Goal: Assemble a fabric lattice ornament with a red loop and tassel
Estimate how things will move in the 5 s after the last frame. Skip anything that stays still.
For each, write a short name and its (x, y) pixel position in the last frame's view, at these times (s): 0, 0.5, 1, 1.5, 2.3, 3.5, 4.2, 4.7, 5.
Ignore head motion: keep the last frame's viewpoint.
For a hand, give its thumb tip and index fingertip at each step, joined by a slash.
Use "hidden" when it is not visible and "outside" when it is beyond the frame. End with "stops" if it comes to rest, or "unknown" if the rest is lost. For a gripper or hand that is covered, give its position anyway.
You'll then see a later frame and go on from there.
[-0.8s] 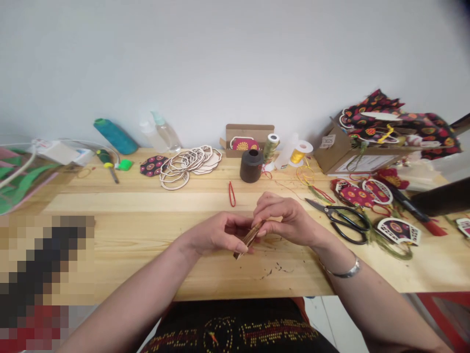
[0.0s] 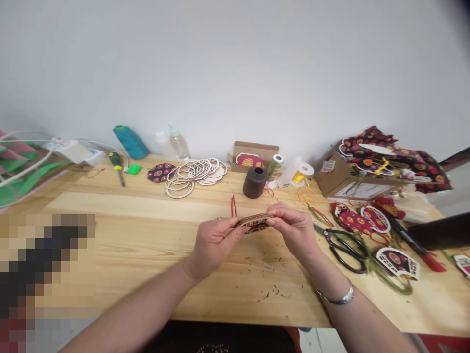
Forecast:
wood-framed patterned fabric ornament: (253, 224) (251, 224) (247, 228) (238, 221) (198, 207) (244, 219) (245, 220) (242, 219) (241, 219)
red cord loop: (234, 206) (234, 206) (234, 206) (234, 206) hidden (259, 214) (257, 216) (255, 220) (254, 218)
left hand: (246, 228)/(253, 219) (249, 233)/(249, 209) (250, 232)/(256, 226) (241, 220)/(245, 212) (196, 205)/(200, 195) (244, 229)/(257, 216) (244, 230)/(260, 215) (243, 230)/(260, 216) (240, 230)/(258, 218)
right hand: (266, 219)/(266, 219) (263, 221)/(263, 220) (257, 228)/(257, 225) (267, 214)/(260, 202) (237, 208)/(234, 208) (272, 218)/(261, 212) (272, 224)/(259, 218) (267, 227)/(254, 222) (267, 228)/(253, 221)

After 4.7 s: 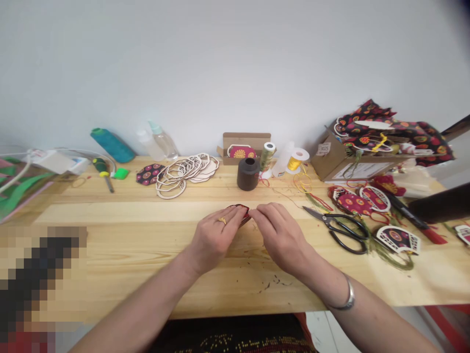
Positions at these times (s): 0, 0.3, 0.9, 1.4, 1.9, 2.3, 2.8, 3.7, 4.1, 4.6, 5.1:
wood-framed patterned fabric ornament: (235, 215) (235, 215) (235, 212) (235, 213) (236, 214) (236, 214) (236, 211) (233, 211) (231, 209) (229, 205) (225, 202)
red cord loop: (248, 215) (247, 212) (263, 223) (263, 222) (252, 217) (256, 218) (261, 218) stops
translucent plastic glue bottle: (283, 160) (283, 160) (283, 160) (283, 160) (283, 160) (283, 160) (283, 160) (285, 160) (306, 163) (292, 178) (266, 197)
left hand: (238, 225)/(253, 210) (235, 226)/(251, 212) (237, 226)/(246, 213) (237, 225)/(246, 211) (238, 225)/(249, 209) (237, 228)/(250, 213) (230, 226)/(247, 212) (229, 227)/(246, 213) (230, 225)/(244, 211) (229, 219)/(240, 208) (227, 216)/(236, 206)
right hand: (260, 220)/(248, 216) (261, 222)/(247, 215) (252, 219)/(248, 217) (255, 215)/(250, 218) (256, 218)/(252, 217) (256, 220)/(250, 219) (288, 188)/(280, 182) (283, 162)/(287, 165) (308, 167)/(298, 149) (302, 191)/(309, 146) (267, 204)/(260, 194)

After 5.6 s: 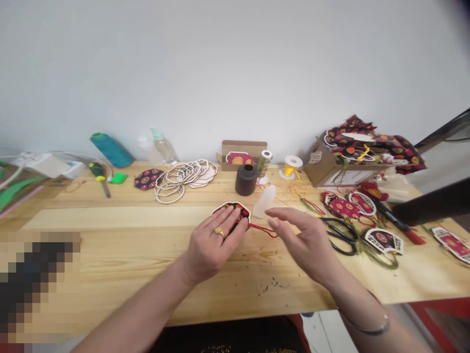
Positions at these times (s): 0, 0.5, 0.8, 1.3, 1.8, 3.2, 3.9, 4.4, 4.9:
wood-framed patterned fabric ornament: (233, 215) (237, 220) (238, 221) (235, 225) (231, 227) (231, 226) (240, 249) (240, 259) (240, 258)
red cord loop: (264, 229) (265, 242) (266, 242) (264, 246) (259, 246) hidden hidden hidden (264, 255)
left hand: (237, 231)/(247, 222) (243, 236)/(252, 227) (242, 236)/(252, 226) (243, 240)/(253, 229) (238, 243)/(248, 229) (240, 253)/(256, 231) (241, 241)/(245, 237) (254, 255)/(253, 246) (254, 254)/(251, 245)
right hand: (273, 220)/(268, 215) (254, 226)/(256, 240) (254, 227)/(258, 241) (252, 230)/(258, 242) (249, 232)/(253, 244) (245, 232)/(253, 244) (253, 244)/(266, 254) (253, 250)/(261, 260) (253, 250)/(257, 258)

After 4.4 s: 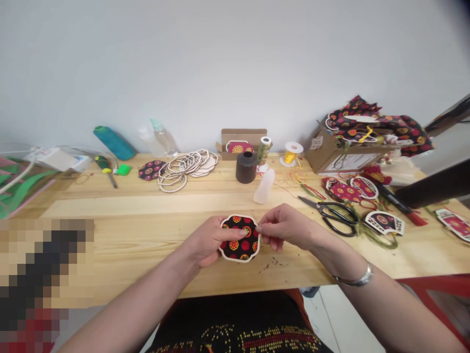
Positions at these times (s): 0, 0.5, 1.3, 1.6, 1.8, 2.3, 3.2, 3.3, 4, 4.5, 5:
wood-framed patterned fabric ornament: (239, 238) (239, 238) (236, 237) (235, 235) (234, 234) (234, 234) (235, 236) (235, 237) (233, 233) stops
red cord loop: hidden (262, 234) (263, 232) (260, 227) (256, 221) (258, 228) (258, 229) (259, 230) (257, 226) (259, 235) (260, 234)
left hand: (252, 234)/(253, 227) (252, 233)/(251, 226) (248, 231)/(247, 224) (247, 228)/(246, 221) (246, 228)/(245, 219) (246, 227)/(244, 221) (245, 232)/(245, 221) (246, 232)/(246, 221) (246, 227)/(243, 219) stops
right hand: (252, 231)/(260, 239) (252, 230)/(256, 238) (250, 219)/(256, 235) (251, 228)/(250, 224) (252, 225)/(252, 221) (253, 222)/(253, 225) (254, 227)/(249, 233) (254, 226)/(249, 233) (250, 223)/(249, 227) (251, 229)/(255, 234) (250, 229)/(250, 232)

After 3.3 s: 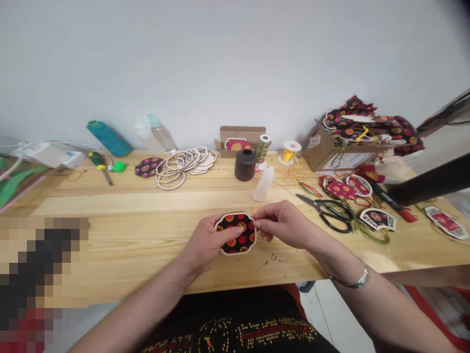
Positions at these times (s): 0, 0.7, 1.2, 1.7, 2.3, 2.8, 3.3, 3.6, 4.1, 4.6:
wood-framed patterned fabric ornament: (236, 233) (234, 230) (232, 228) (233, 231) (232, 231) (229, 232) (222, 239) (214, 241) (208, 247) (206, 241)
red cord loop: (258, 227) (257, 223) (260, 231) (260, 231) (258, 232) (256, 233) hidden hidden hidden (236, 230)
left hand: (246, 228)/(246, 218) (246, 224)/(243, 216) (243, 222)/(241, 215) (243, 225)/(242, 217) (243, 226)/(242, 218) (226, 210)/(234, 206) (237, 231)/(239, 229) (229, 232)/(228, 231) (223, 237)/(221, 237) (220, 226)/(219, 230)
right hand: (254, 223)/(249, 230) (250, 220)/(249, 224) (251, 225)/(255, 231) (250, 226)/(250, 228) (249, 227)/(249, 231) (247, 228)/(249, 231) (242, 232)/(239, 237) (234, 233)/(230, 238) (227, 239)/(223, 245) unknown

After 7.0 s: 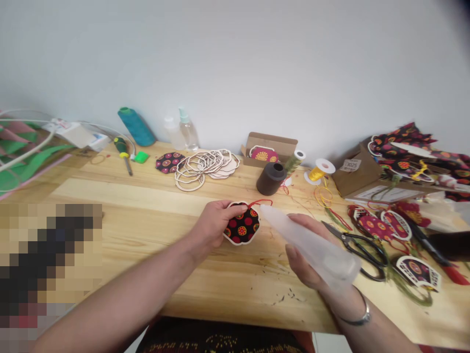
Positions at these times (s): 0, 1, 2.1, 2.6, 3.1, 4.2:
translucent plastic glue bottle: (312, 247) (293, 230) (295, 226) (294, 226) (288, 243) hidden
right hand: (284, 240)/(285, 218) (276, 233)/(284, 215) (279, 228)/(286, 214) (278, 227)/(285, 214) (271, 241)/(272, 226) unknown

